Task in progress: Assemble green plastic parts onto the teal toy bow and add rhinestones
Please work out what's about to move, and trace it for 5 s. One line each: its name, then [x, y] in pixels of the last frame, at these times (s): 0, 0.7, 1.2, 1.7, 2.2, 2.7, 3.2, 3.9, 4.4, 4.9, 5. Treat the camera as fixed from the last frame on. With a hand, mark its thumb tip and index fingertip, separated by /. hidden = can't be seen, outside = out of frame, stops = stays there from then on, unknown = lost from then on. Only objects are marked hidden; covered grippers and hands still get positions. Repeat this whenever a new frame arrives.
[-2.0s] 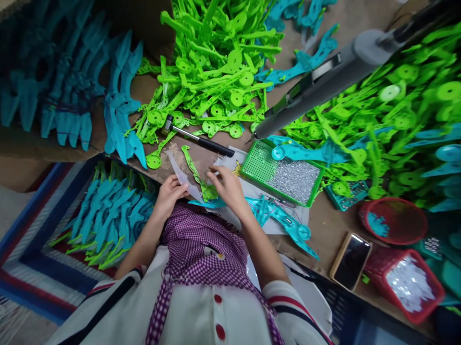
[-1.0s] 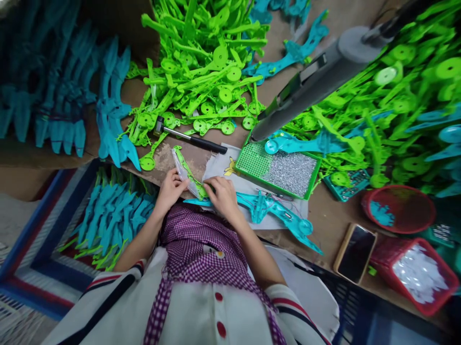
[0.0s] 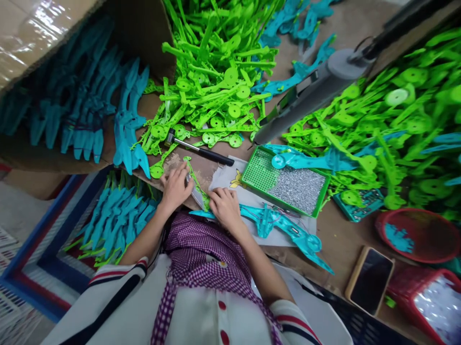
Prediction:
gray electric screwdriver: [310, 96] [310, 96] [310, 96] [310, 96] [310, 96] [310, 96] [310, 96] [310, 96] [310, 96] [310, 96] [306, 118]
green plastic bow limb half with disc end: hidden hidden [161, 137] [207, 172] [197, 186] [197, 186] [198, 185] [203, 189] [209, 192] [213, 196] [214, 197]
left hand: [192, 179]/[193, 170] [161, 163]/[158, 153] [166, 143]/[153, 129] [195, 205]/[203, 213] [185, 173]/[190, 165] [188, 172]/[191, 164] [190, 172]/[192, 166] [197, 178]/[197, 168] [206, 186]/[204, 172] stops
right hand: [210, 198]/[204, 193] [212, 179]/[205, 179] [203, 204]/[196, 202] [203, 199]/[198, 194] [203, 197]/[199, 200] [203, 194]/[200, 195] [213, 212]/[203, 201] [214, 219]/[206, 205] [221, 221]/[214, 208] [265, 160]/[293, 126] [268, 138]/[275, 115]

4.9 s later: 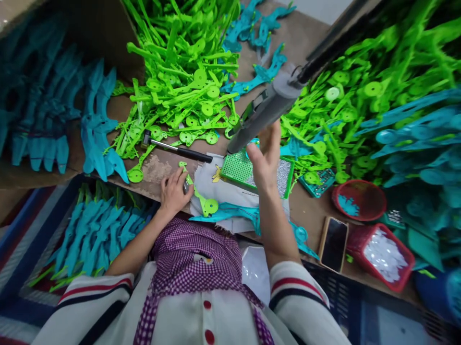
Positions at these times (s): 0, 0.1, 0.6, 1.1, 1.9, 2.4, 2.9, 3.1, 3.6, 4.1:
gray electric screwdriver: [263, 111] [264, 110] [283, 126] [289, 128] [309, 124] [195, 121] [182, 127] [181, 127] [282, 119] [274, 124]
left hand: [190, 185]/[188, 173] [190, 186]/[188, 173] [192, 183]/[191, 171] [200, 194]/[191, 170] [198, 184]/[193, 170] [199, 184]/[194, 171] [198, 184]/[194, 171] [199, 184]/[194, 171] [219, 224]/[226, 209] [219, 220]/[227, 205]
right hand: [238, 152]/[257, 120] [238, 132]/[242, 111] [262, 126]/[253, 129] [269, 128]/[258, 132] [290, 127]/[270, 126] [177, 124]/[181, 134] [167, 136]/[179, 144] [165, 136]/[178, 144] [263, 120]/[252, 126] [255, 127]/[245, 132]

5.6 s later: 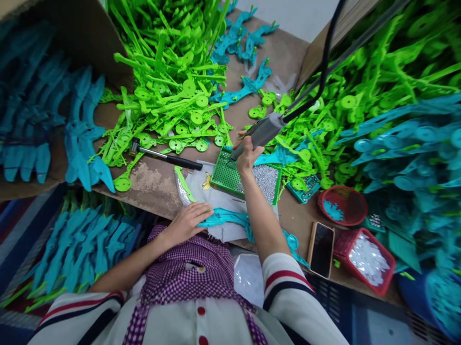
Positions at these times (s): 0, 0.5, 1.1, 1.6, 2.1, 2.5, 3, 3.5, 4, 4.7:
gray electric screwdriver: [259, 134] [219, 164] [215, 166] [222, 164] [220, 165] [221, 168] [240, 164] [247, 164] [247, 166] [236, 166]
green plastic bow limb half with disc end: [188, 193] [186, 191] [187, 192] [189, 198] [189, 199] [193, 202] [193, 202] [193, 202] [193, 202] [187, 193]
left hand: [206, 224]/[215, 212] [207, 224]/[215, 213] [208, 229]/[215, 215] [189, 194]/[188, 193] [189, 194]/[188, 194] [191, 194]/[191, 196] [202, 189]/[205, 190] [208, 189]/[212, 189] [210, 189]/[214, 186] [210, 226]/[215, 216]
right hand: [247, 133]/[236, 135] [195, 174]/[189, 169] [184, 176]/[185, 173] [197, 178]/[187, 169] [194, 181]/[189, 173] [196, 182]/[190, 174] [217, 174]/[207, 169] [226, 172]/[219, 167] [226, 175]/[219, 169] [217, 175]/[206, 168]

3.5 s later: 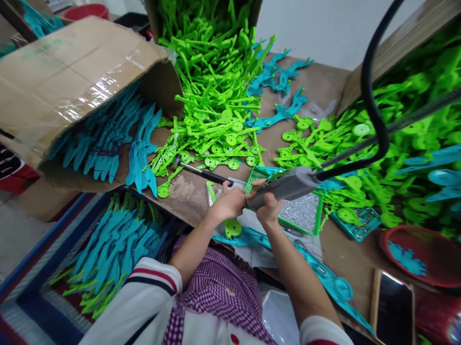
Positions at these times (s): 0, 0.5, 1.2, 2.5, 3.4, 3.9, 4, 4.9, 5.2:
gray electric screwdriver: [282, 187] [282, 190] [272, 189] hidden [335, 239] [301, 191] [305, 184] [277, 145] [277, 145]
clear plastic blade insert: [212, 204] [212, 204] [212, 204] hidden [207, 193] hidden hidden hidden hidden
green plastic bow limb half with disc end: [223, 217] [223, 217] [218, 209] hidden [213, 197] stops
teal toy bow body: [294, 249] [294, 249] [294, 249] [294, 249] [294, 249] [294, 249] [294, 249] [281, 249] [274, 245]
left hand: [239, 208]/[243, 208] [240, 208]/[245, 206] [238, 247]/[243, 238] [236, 246]/[241, 238] [235, 221]/[234, 218] [228, 216]/[229, 216] stops
right hand: [264, 191]/[255, 186] [263, 194]/[254, 188] [255, 192]/[242, 186] unknown

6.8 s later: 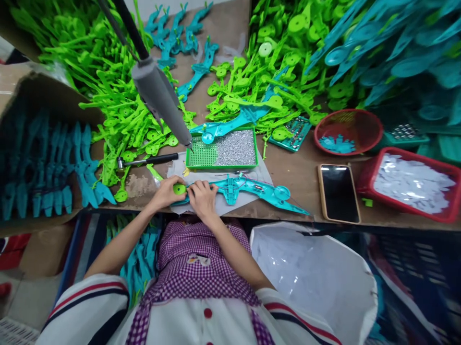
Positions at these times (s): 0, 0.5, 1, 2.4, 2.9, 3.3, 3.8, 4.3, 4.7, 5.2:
teal toy bow body: [231, 189] [231, 189] [231, 188] [229, 188] [226, 189] [224, 189] [227, 189] [229, 189] [210, 193] [225, 188]
left hand: [183, 193]/[184, 186] [181, 194]/[181, 186] [182, 194]/[182, 186] [182, 190]/[181, 185] [183, 189]/[182, 186] [184, 189]/[184, 186] [186, 189]/[195, 191] [185, 189]/[195, 191] [185, 189]/[194, 189] [177, 216]/[177, 212]
right hand: [188, 188]/[189, 191] [186, 189]/[188, 191] [186, 190]/[186, 191] [186, 205]/[178, 196] [185, 208]/[176, 197] [186, 208]/[180, 199] [197, 195]/[197, 187] [197, 196]/[196, 188] [169, 159]/[164, 153] [202, 197]/[199, 187]

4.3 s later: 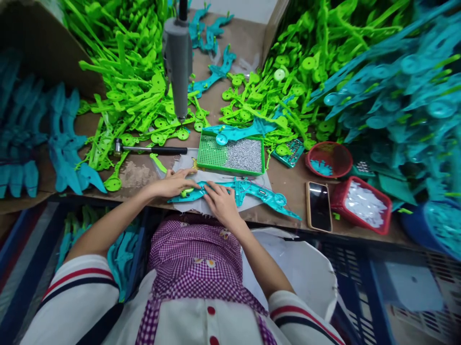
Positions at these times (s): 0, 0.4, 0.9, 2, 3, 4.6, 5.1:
gray electric screwdriver: [179, 65] [179, 65] [179, 65] [179, 65] [244, 113] [201, 162] [188, 166]
clear plastic blade insert: [158, 170] [158, 170] [158, 170] [167, 177] [160, 171] stops
left hand: [191, 186]/[199, 189] [191, 186]/[198, 188] [180, 213]/[181, 210] [172, 180]/[174, 176] [156, 182]/[149, 177] unknown
right hand: [204, 194]/[201, 187] [206, 152]/[196, 144] [209, 197]/[206, 186] [208, 152]/[212, 132] [228, 104]/[219, 114] [184, 178]/[177, 169] [162, 182]/[169, 177]

